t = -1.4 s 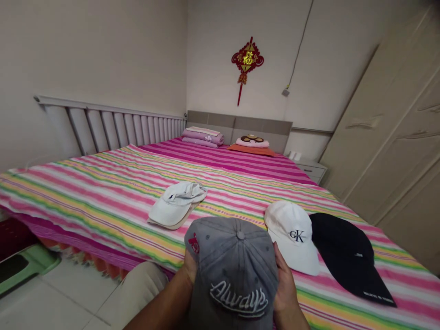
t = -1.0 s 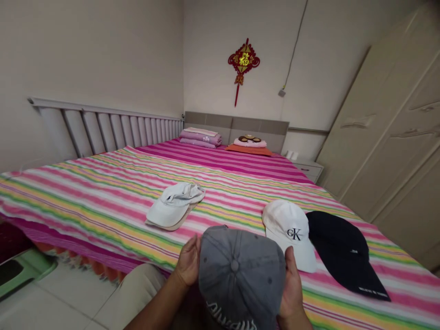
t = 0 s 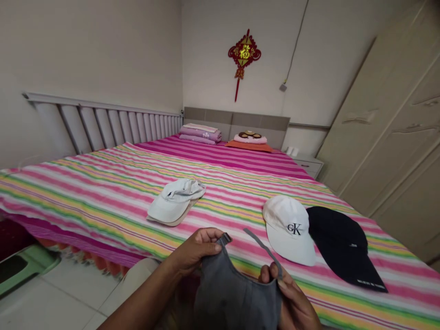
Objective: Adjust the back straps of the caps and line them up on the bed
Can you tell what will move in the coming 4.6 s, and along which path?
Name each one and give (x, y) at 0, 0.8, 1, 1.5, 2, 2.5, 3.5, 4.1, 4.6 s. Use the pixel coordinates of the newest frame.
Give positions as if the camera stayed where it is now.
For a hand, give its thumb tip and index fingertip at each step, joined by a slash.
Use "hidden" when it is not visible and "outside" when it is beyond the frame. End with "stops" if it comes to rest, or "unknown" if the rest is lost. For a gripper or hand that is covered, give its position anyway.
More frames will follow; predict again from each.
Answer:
gray "Always" baseball cap: (236, 298) (231, 311) (232, 313) (229, 316) (230, 316) (231, 312) (234, 300) (238, 306) (236, 312)
left hand: (223, 249)/(228, 241) (240, 261)/(242, 263) (240, 263)/(242, 264) (246, 276)/(244, 259) (248, 276)/(251, 259) (243, 268)/(238, 253) (236, 252)/(238, 244) (243, 258)/(245, 252) (237, 260)/(242, 258)
right hand: (280, 278)/(276, 273) (260, 254)/(260, 269) (249, 261)/(253, 275) (248, 257)/(251, 270) (241, 256)/(248, 276) (242, 250)/(249, 273) (244, 251)/(244, 268) (246, 253)/(246, 259) (246, 260)/(253, 260)

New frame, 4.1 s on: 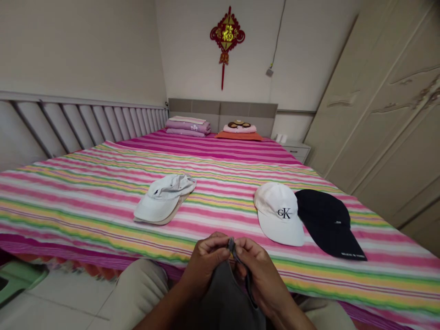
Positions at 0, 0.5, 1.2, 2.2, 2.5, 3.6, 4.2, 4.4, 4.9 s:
gray "Always" baseball cap: (228, 300) (226, 306) (223, 308) (230, 308) (232, 313) (232, 316) stops
left hand: (231, 251)/(234, 244) (226, 254)/(231, 250) (229, 252)/(224, 256) (219, 245)/(218, 250) (232, 260)/(238, 262) (230, 274)/(233, 271) (232, 268)/(231, 271) (237, 273)/(237, 272) (234, 277)/(241, 273)
right hand: (235, 245)/(235, 251) (235, 253)/(243, 251) (228, 262)/(226, 250) (228, 261)/(236, 263) (233, 251)/(238, 258) (236, 251)/(235, 257) (244, 250)/(247, 257) (246, 249)/(247, 254) (240, 256)/(244, 259)

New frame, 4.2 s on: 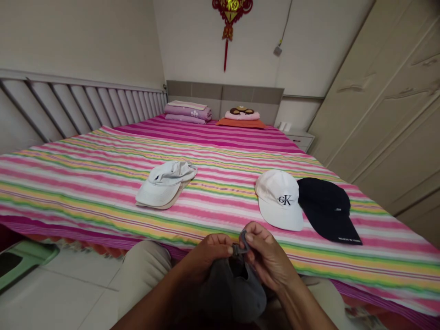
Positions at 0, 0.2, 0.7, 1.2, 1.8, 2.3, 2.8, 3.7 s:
gray "Always" baseball cap: (234, 293) (234, 293) (233, 294) (233, 293) (233, 295) (227, 288) (226, 287) (218, 282)
left hand: (234, 250)/(233, 252) (238, 254)/(239, 253) (236, 257)/(242, 254) (234, 255)/(240, 255) (234, 258)/(240, 257) (231, 251)/(233, 247) stops
right hand: (246, 233)/(249, 240) (248, 232)/(249, 237) (242, 239)/(245, 242) (239, 246)/(245, 243) (238, 256)/(247, 251) (239, 252)/(237, 245) (237, 246)/(235, 244) (226, 264)/(221, 269)

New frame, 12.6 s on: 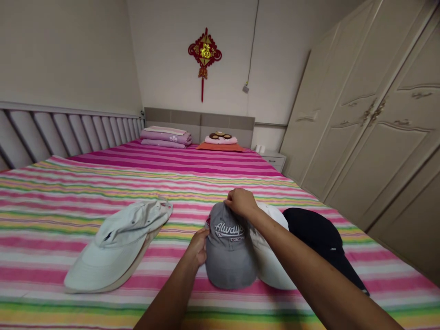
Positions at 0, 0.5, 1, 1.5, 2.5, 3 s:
left hand: (215, 233)/(215, 229) (211, 225)/(214, 223) (215, 231)/(219, 231) stops
right hand: (226, 202)/(230, 201) (225, 201)/(229, 202) (232, 202)/(235, 205) (257, 235)/(251, 229) (224, 210)/(229, 212) (229, 206)/(233, 209)

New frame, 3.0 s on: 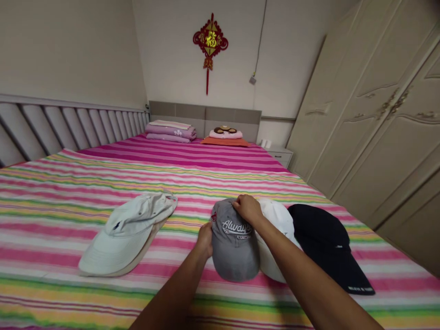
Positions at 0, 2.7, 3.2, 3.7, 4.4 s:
off-white cap with small dark logo: (130, 231) (130, 231) (133, 223) (167, 241) outside

